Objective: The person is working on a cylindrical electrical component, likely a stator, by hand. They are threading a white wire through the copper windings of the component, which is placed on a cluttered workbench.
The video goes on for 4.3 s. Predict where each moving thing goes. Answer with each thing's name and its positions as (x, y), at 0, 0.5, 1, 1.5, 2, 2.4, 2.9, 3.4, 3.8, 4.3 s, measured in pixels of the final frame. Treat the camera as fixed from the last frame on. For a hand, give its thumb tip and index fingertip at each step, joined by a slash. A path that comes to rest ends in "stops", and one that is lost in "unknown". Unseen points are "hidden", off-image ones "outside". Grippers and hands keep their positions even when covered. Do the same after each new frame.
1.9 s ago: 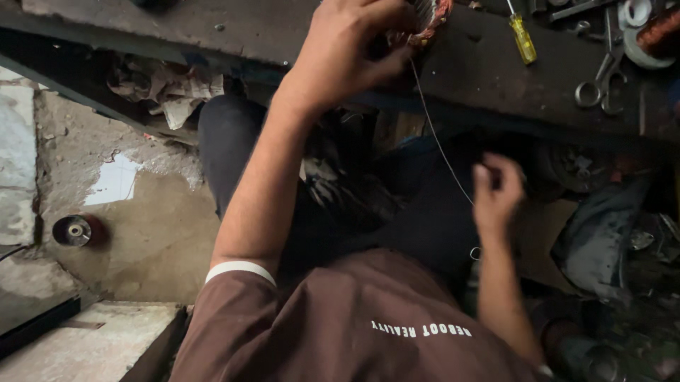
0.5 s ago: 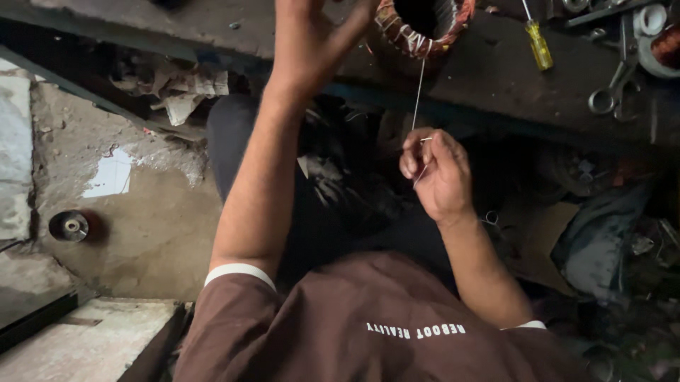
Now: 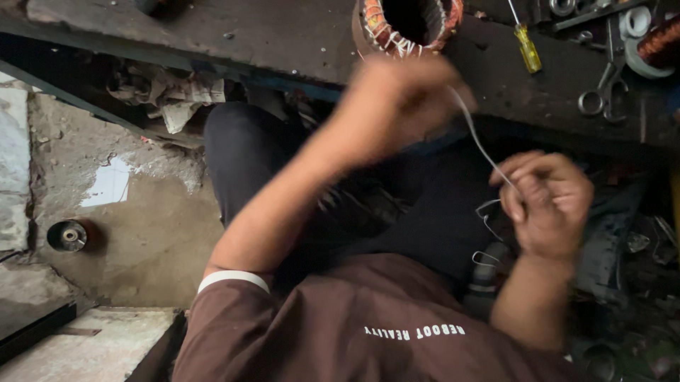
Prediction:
copper-wound stator: (410, 21) (410, 21) (410, 21) (410, 21) (410, 21) (410, 21) (410, 21) (410, 21) (427, 13) (425, 29)
white lacing thread: (483, 151) (364, 100) (423, 168) (377, 105) outside outside outside outside outside outside
left hand: (453, 107)/(459, 94) outside (436, 177)/(425, 169) (235, 3)/(237, 50) outside outside outside outside outside outside
right hand: (529, 183)/(517, 177) (534, 205)/(522, 204) (461, 187)/(456, 183) (525, 188)/(514, 190) outside outside outside outside outside outside

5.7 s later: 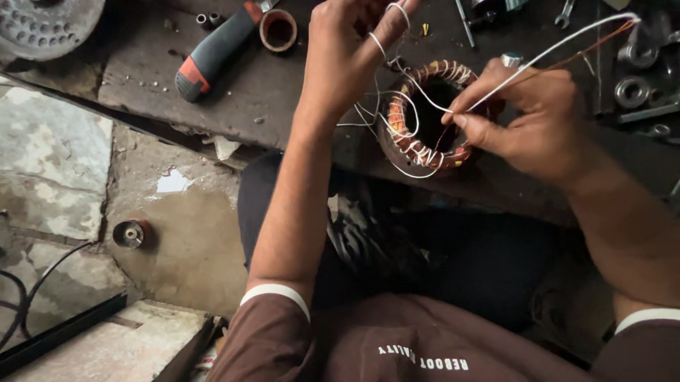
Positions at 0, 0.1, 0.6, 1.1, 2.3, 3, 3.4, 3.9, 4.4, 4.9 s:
copper-wound stator: (436, 117) (436, 117) (436, 117) (433, 112) (439, 117) (430, 112) (430, 111) (430, 110) (444, 111) (450, 111)
white lacing thread: (430, 101) (434, 101) (434, 104) (430, 107) (460, 81) (430, 108) (428, 111) (432, 107) (472, 70) (482, 69)
copper wire needle: (542, 72) (546, 75) (543, 80) (542, 87) (541, 86) (545, 97) (521, 81) (512, 73) (551, 81) (548, 63)
left hand: (408, 4)/(397, 10) (413, 8)/(396, 16) (435, 41)/(421, 36) (447, 55)/(412, 69) (441, 111)/(439, 100) (428, 44)/(416, 44) (435, 56)/(422, 55) (432, 52)/(416, 62) (453, 87)/(445, 69) (453, 71)/(453, 57)
right hand: (465, 116)/(459, 109) (466, 116)/(459, 109) (459, 123)/(453, 113) (454, 121)/(451, 111) (475, 87)/(488, 78) (442, 134)/(443, 120) (438, 130)/(439, 114) (450, 118)/(453, 106) (494, 81)/(496, 75) (496, 84)/(508, 70)

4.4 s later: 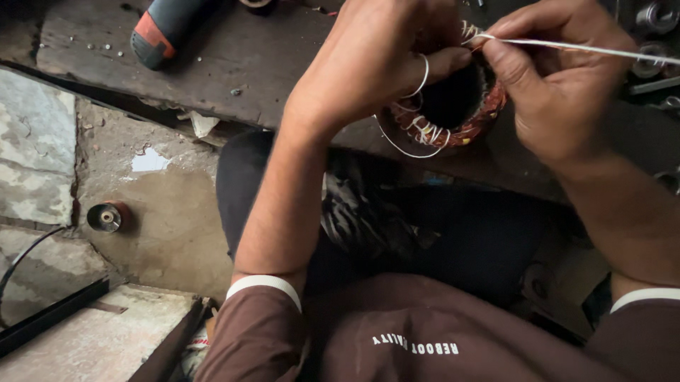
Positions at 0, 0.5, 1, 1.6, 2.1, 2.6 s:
copper-wound stator: (446, 87) (454, 87) (445, 82) (444, 81) (455, 95) (471, 101)
white lacing thread: (478, 37) (491, 36) (443, 77) (462, 45) (459, 129) (452, 143)
copper wire needle: (568, 50) (567, 28) (505, 59) (479, 65) hidden hidden
left hand: (457, 59)/(448, 36) (459, 38)/(457, 22) (443, 6)/(444, 7) (436, 25)/(428, 28) (431, 91)/(417, 31) (442, 115)/(440, 35)
right hand: (502, 51)/(505, 43) (505, 54)/(519, 37) (463, 82)/(472, 66) (510, 61)/(518, 49) (475, 151)/(503, 132) (496, 167)/(474, 157)

